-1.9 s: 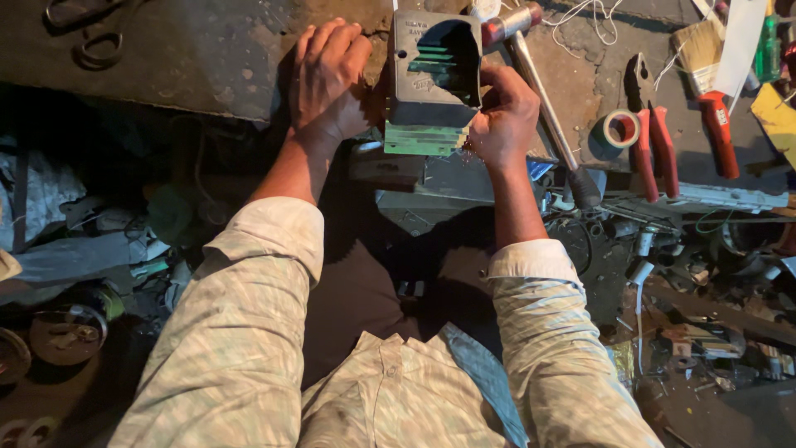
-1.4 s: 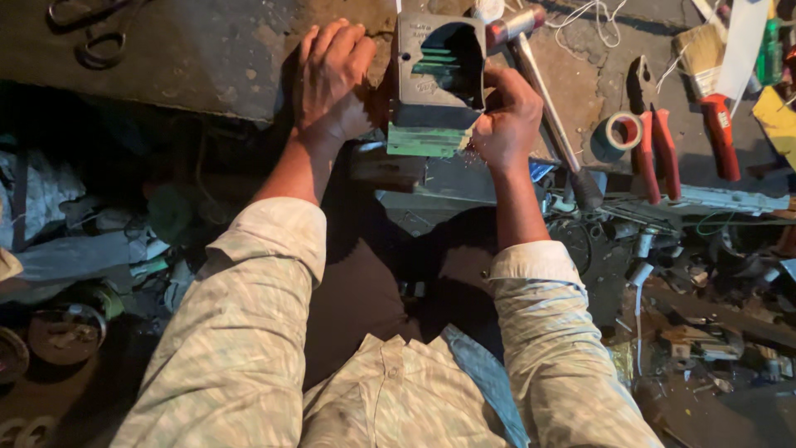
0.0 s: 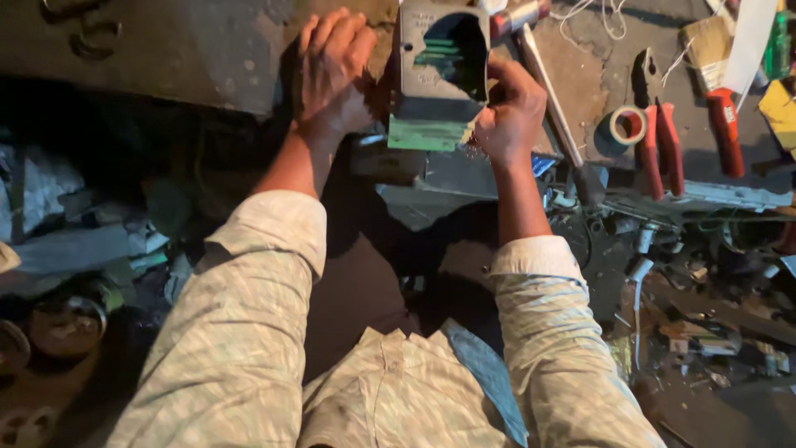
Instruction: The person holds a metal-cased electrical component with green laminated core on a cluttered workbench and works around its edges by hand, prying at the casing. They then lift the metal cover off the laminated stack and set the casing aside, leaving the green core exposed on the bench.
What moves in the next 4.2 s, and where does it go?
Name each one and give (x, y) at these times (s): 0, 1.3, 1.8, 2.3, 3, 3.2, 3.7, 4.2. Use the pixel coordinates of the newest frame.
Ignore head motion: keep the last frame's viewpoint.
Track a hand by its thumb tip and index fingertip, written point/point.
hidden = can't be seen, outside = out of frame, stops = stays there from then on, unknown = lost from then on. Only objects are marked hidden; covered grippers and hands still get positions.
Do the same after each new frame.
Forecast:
right hand: (470, 87)/(483, 65) (461, 88)/(479, 68) (455, 88)/(480, 66) (462, 84)/(483, 68) (460, 86)/(479, 67) (458, 86)/(479, 64) (468, 98)/(483, 71) (456, 86)/(481, 73)

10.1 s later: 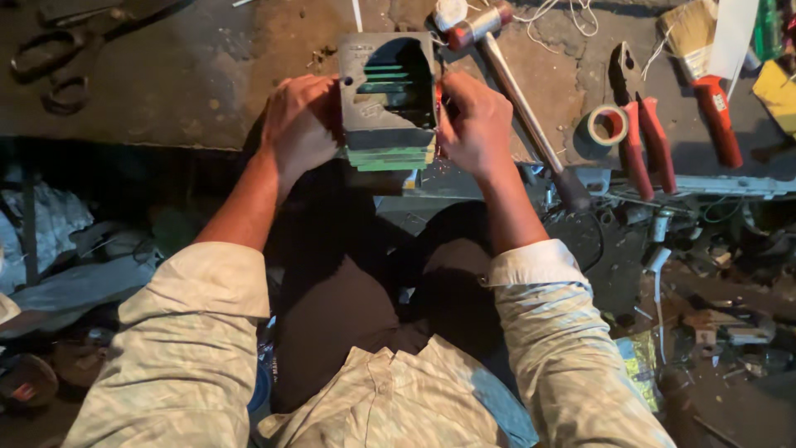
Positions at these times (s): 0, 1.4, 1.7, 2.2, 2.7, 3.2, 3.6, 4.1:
green finned motor housing with black terminal box: (389, 106) (384, 108) (374, 85) (374, 49) (356, 92) (342, 90) (351, 94) (370, 91)
left hand: (352, 108)/(342, 97) (363, 120)/(354, 101) (348, 30)/(349, 75) (350, 34)/(364, 42) (317, 87)/(332, 96) (308, 97)/(318, 83) (323, 109)/(324, 77) (345, 99)/(333, 74)
right hand: (438, 103)/(447, 95) (413, 156)/(419, 119) (405, 103)/(407, 84) (415, 86)/(415, 68) (456, 116)/(442, 102) (403, 112)/(413, 99) (409, 100)/(413, 94) (414, 95)/(425, 90)

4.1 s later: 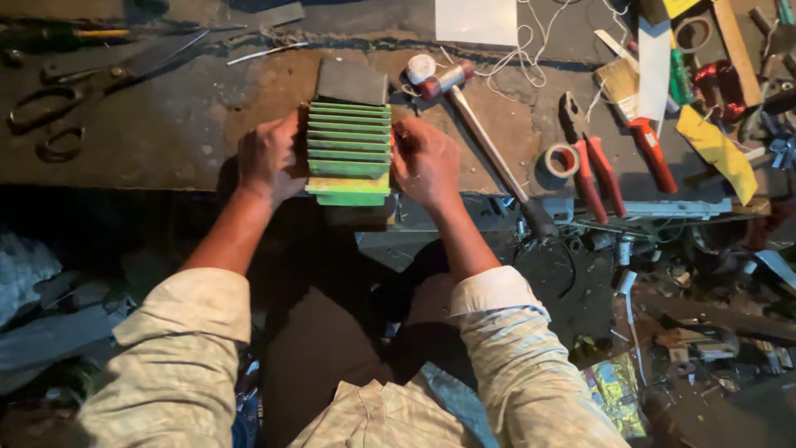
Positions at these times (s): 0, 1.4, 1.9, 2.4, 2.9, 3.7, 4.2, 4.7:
left hand: (327, 143)/(315, 121) (334, 133)/(321, 121) (334, 128)/(314, 125) (331, 128)/(308, 127) stops
right hand: (390, 139)/(399, 134) (400, 141)/(400, 118) (391, 140)/(394, 117) stops

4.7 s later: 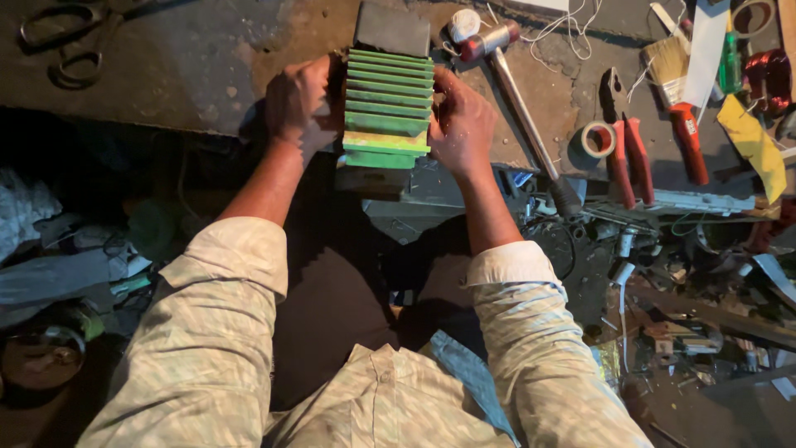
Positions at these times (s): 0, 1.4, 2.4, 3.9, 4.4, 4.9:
left hand: (357, 84)/(337, 78) (357, 77)/(333, 79) (356, 65)/(337, 72) (364, 70)/(332, 80) (357, 82)/(334, 77) (339, 57)/(334, 67)

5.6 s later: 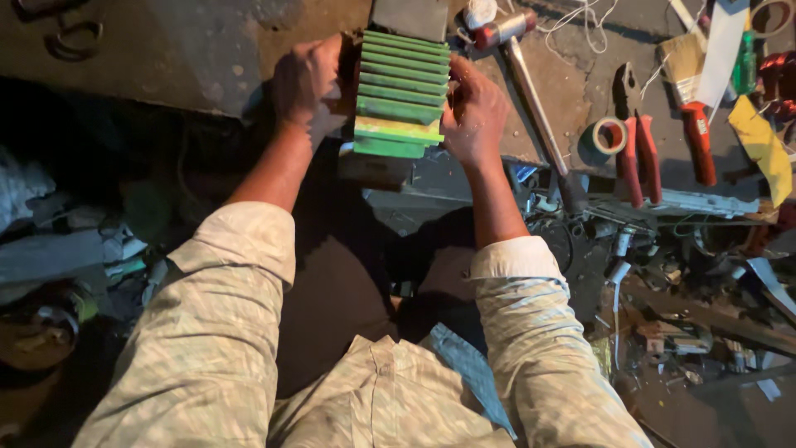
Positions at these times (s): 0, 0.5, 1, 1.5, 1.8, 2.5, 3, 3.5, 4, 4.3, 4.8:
left hand: (347, 42)/(341, 53) (372, 59)/(343, 52) (361, 59)/(340, 56) (361, 62)/(337, 61) (353, 49)/(339, 53) (363, 58)/(334, 59) (362, 53)/(344, 53) (355, 63)/(338, 61) (350, 50)/(337, 54) (350, 49)/(340, 51) (353, 59)/(344, 58)

